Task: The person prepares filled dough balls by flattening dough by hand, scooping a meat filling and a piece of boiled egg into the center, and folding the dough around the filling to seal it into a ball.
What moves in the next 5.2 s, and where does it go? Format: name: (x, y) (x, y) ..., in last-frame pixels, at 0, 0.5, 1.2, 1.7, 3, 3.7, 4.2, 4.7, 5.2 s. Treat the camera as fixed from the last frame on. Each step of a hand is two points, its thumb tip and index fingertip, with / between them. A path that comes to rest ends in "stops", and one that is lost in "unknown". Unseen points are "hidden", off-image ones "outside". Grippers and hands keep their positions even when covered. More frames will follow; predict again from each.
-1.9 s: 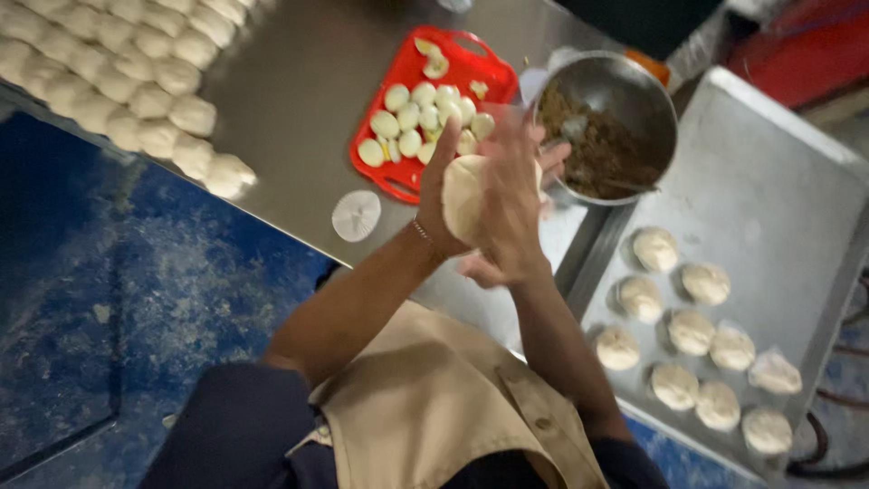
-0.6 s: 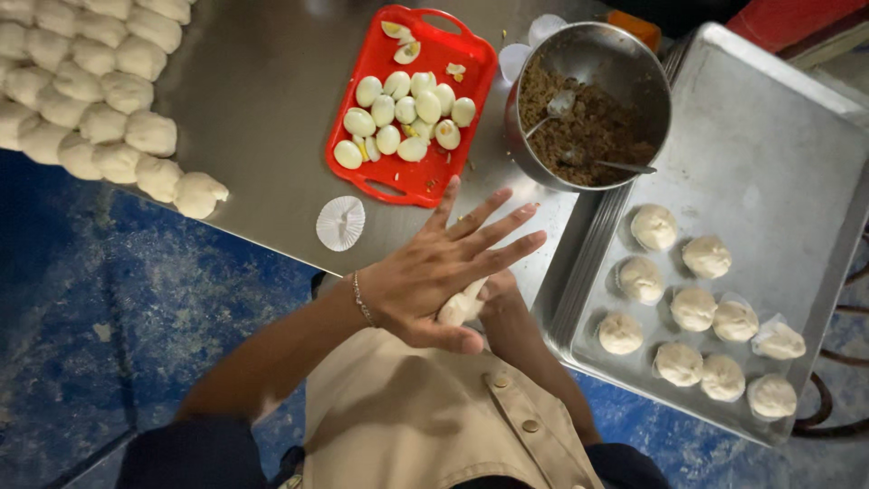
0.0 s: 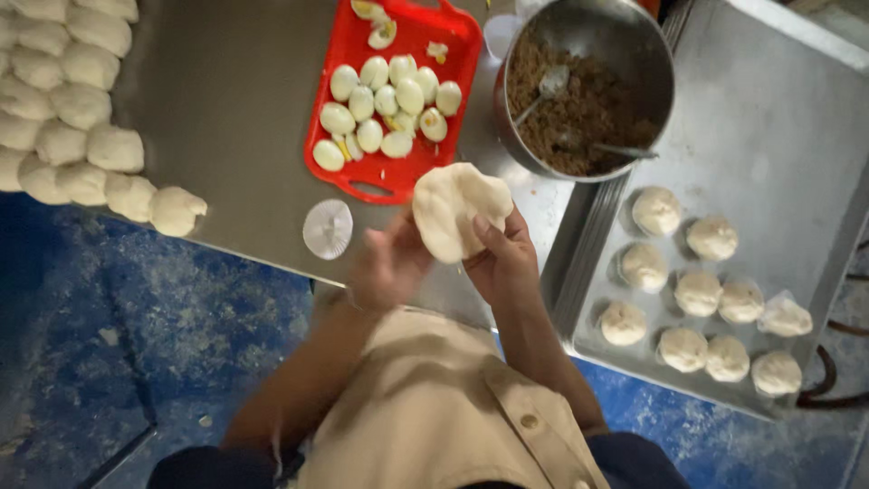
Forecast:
dough piece for a filled bun: (459, 211) (417, 189) (453, 165) (497, 135) (482, 137) (482, 144) (526, 128) (526, 113) (454, 124)
metal spoon: (539, 98) (539, 98) (590, 87) (583, 118) (593, 111) (581, 121) (598, 118) (551, 124) (588, 127)
scoop of brown meat filling: hidden hidden hidden hidden (566, 111) (560, 107) (572, 103) (530, 115) (454, 123)
left hand: (372, 225)/(441, 174) (418, 193)/(417, 181) (453, 178)/(450, 150) (503, 144)/(503, 119) (485, 144)/(486, 130) (474, 155)/(481, 130) (487, 98)/(524, 102) (510, 103)/(525, 95) (446, 126)/(450, 111)
right hand: (485, 225)/(480, 190) (563, 133)/(567, 130) (583, 146)/(588, 133) (588, 158)/(585, 157) (595, 153)/(586, 142) (591, 154)/(585, 147) (598, 174)/(602, 156) (560, 181)/(562, 156) (603, 149)/(598, 147)

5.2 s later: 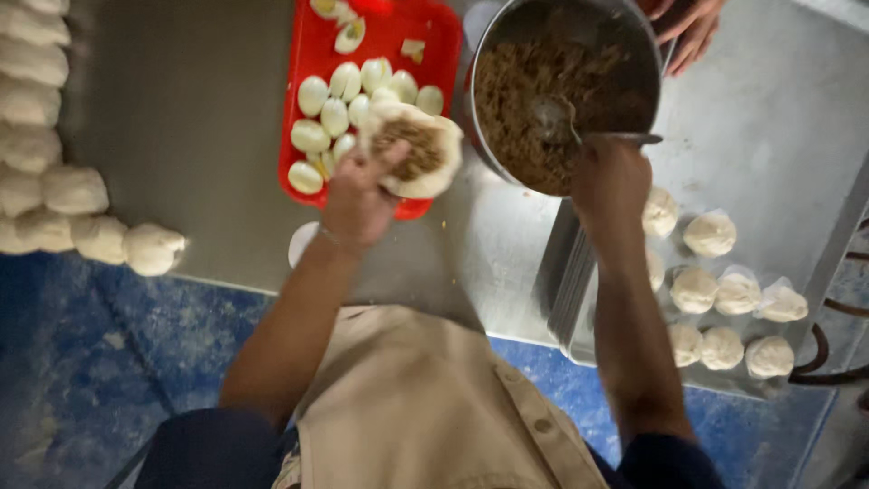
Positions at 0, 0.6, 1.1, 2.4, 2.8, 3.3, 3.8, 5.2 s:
dough piece for a filled bun: (410, 149) (251, 209) (237, 221) (236, 159) (208, 165) (279, 216) (356, 238) (323, 251)
metal spoon: (568, 125) (514, 111) stops
boiled egg wedge: (327, 164) (327, 164) (327, 164) hidden (199, 159) (277, 223) (364, 238) (323, 260)
scoop of brown meat filling: (410, 148) (251, 206) (239, 217) (239, 158) (218, 160) (272, 213) (348, 232) (308, 259)
left hand: (400, 155)/(403, 133) (208, 209)/(229, 186) (205, 224)/(226, 201) (216, 150)/(241, 139) (225, 163)/(242, 149) (287, 227)/(288, 190) (356, 242)/(361, 210) (309, 254)/(311, 224)
right hand: (586, 150)/(581, 146) (388, 170)/(382, 143) (333, 174)/(319, 148) (256, 159)/(254, 139) (223, 191)/(203, 169) (295, 252)/(275, 236) (357, 253)/(348, 232) (347, 288)/(366, 243)

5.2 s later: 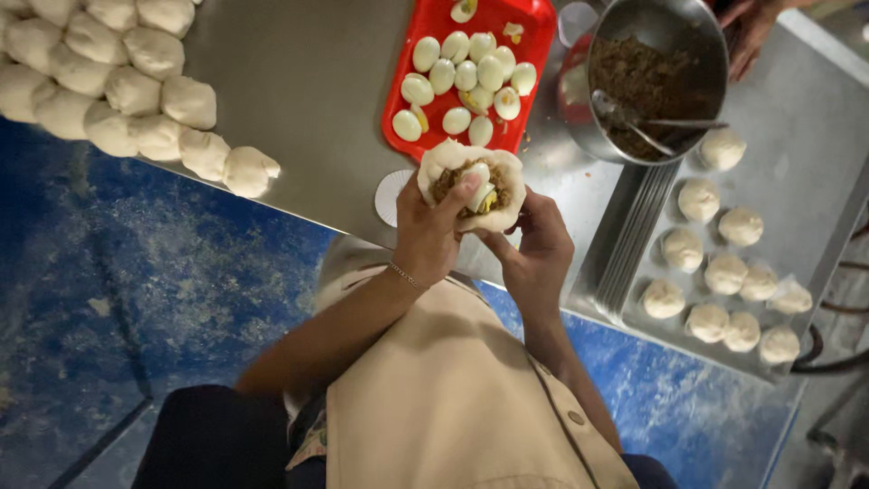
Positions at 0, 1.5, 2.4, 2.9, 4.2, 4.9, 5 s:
dough piece for a filled bun: (471, 186) (447, 189) (491, 202) (557, 176) (511, 118) (522, 124) (520, 127)
boiled egg wedge: (478, 189) (455, 204) (491, 217) (557, 190) hidden hidden hidden
scoop of brown meat filling: (462, 187) (437, 189) (477, 189) (548, 162) (505, 109) (514, 110) (513, 112)
left hand: (473, 178)/(470, 159) (457, 203)/(461, 160) (499, 203)/(514, 177) (570, 177)/(572, 148) (524, 121)/(527, 79) (527, 121)/(551, 98) (529, 124)/(552, 97)
right hand: (475, 228)/(508, 186) (476, 228)/(485, 198) (516, 225)/(531, 196) (577, 196)/(584, 174) (531, 145)/(548, 109) (544, 143)/(582, 94) (536, 141)/(548, 107)

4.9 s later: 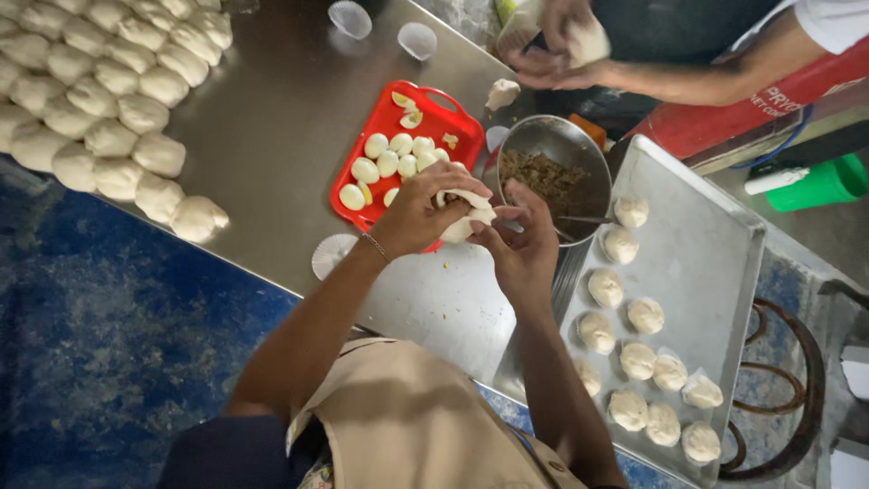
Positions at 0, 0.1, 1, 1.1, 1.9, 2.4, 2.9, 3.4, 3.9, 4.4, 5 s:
dough piece for a filled bun: (463, 215) (463, 218) (448, 214) (447, 215) (464, 228) (451, 230) (461, 222) (465, 225) (473, 229) (489, 232) (487, 238)
scoop of brown meat filling: (456, 202) (456, 204) (455, 202) (455, 204) (474, 221) hidden hidden hidden hidden hidden hidden
left hand: (467, 212)/(483, 195) (468, 214)/(484, 195) (394, 171)/(449, 180) (398, 172)/(455, 175) (439, 191)/(470, 191) (423, 193)/(451, 199) (422, 180)/(450, 188) (421, 174)/(458, 191) (429, 182)/(481, 201) (438, 187)/(488, 200) (464, 187)/(485, 198)
right hand: (482, 231)/(508, 197) (477, 231)/(485, 206) (461, 236)/(486, 183) (461, 235)/(469, 202) (472, 238)/(482, 212) (466, 246)/(476, 229) (475, 244)/(483, 226) (468, 245)/(483, 228) (479, 240)/(493, 225) (487, 250)/(513, 229) (484, 267)/(496, 228)

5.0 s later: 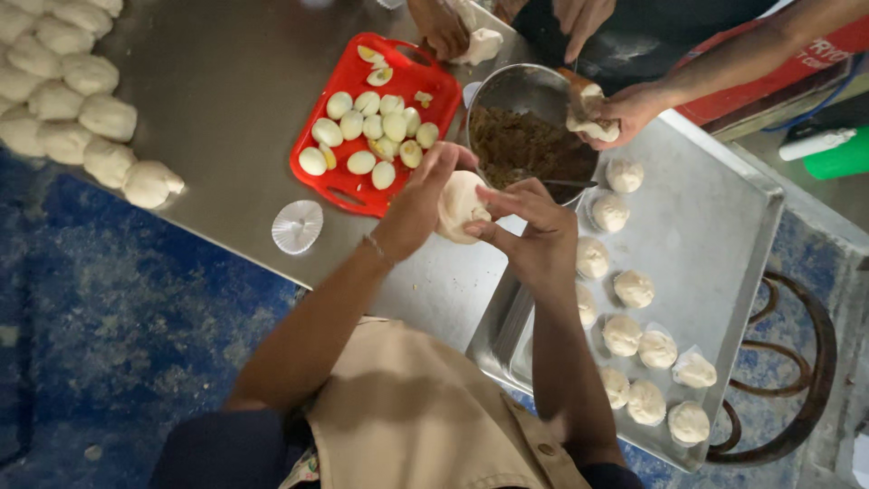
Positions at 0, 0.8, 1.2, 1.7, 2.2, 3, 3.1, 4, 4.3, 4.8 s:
dough piece for a filled bun: (463, 206) (452, 227) (454, 220) (515, 249) (669, 270) (638, 256) stops
plain dough ball: (152, 185) (152, 185) (152, 185) (152, 185) (152, 185) (152, 185) (152, 185) (256, 219) (292, 213) (313, 210)
left hand: (447, 148)/(475, 160) (457, 151)/(495, 210) (456, 139)/(484, 222) (481, 196)/(505, 239) (541, 240)/(541, 232) (246, 259)/(242, 268) (225, 250)/(220, 259) (263, 249)/(246, 238) (228, 195)/(263, 183) (297, 171)/(355, 137)
right hand: (469, 236)/(482, 194) (457, 243)/(463, 208) (494, 229)/(500, 189) (472, 306)/(502, 246) (635, 286)/(653, 268) (584, 257)/(597, 245) (533, 258)/(541, 243) (300, 236)/(294, 232) (324, 227)/(335, 210) (275, 218)/(276, 152)

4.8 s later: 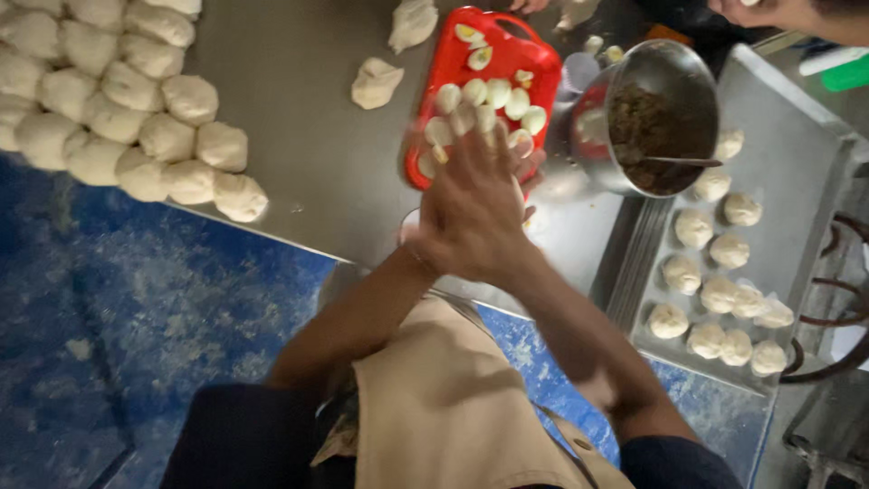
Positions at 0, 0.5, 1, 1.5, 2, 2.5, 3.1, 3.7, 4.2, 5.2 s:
plain dough ball: (448, 216) (504, 221) (522, 241) (537, 258) (541, 269) (532, 261) (523, 252) (519, 268) (548, 255) (517, 235)
left hand: (430, 175)/(467, 123) (443, 153)/(503, 103) (466, 143)/(523, 125) (466, 159)/(533, 143) (484, 195)/(521, 191) (486, 224)/(518, 189) (479, 184)/(529, 189) (465, 200)/(525, 218) (506, 192)/(552, 223) (481, 195)/(518, 156)
right hand: (409, 227)/(415, 161) (517, 192)/(493, 128) (490, 194)/(514, 116) (501, 268)/(539, 169) (565, 189)/(546, 136) (500, 272)/(523, 199) (591, 262)/(596, 261) (508, 242)/(508, 232) (584, 269)/(593, 253) (492, 227)/(480, 215)

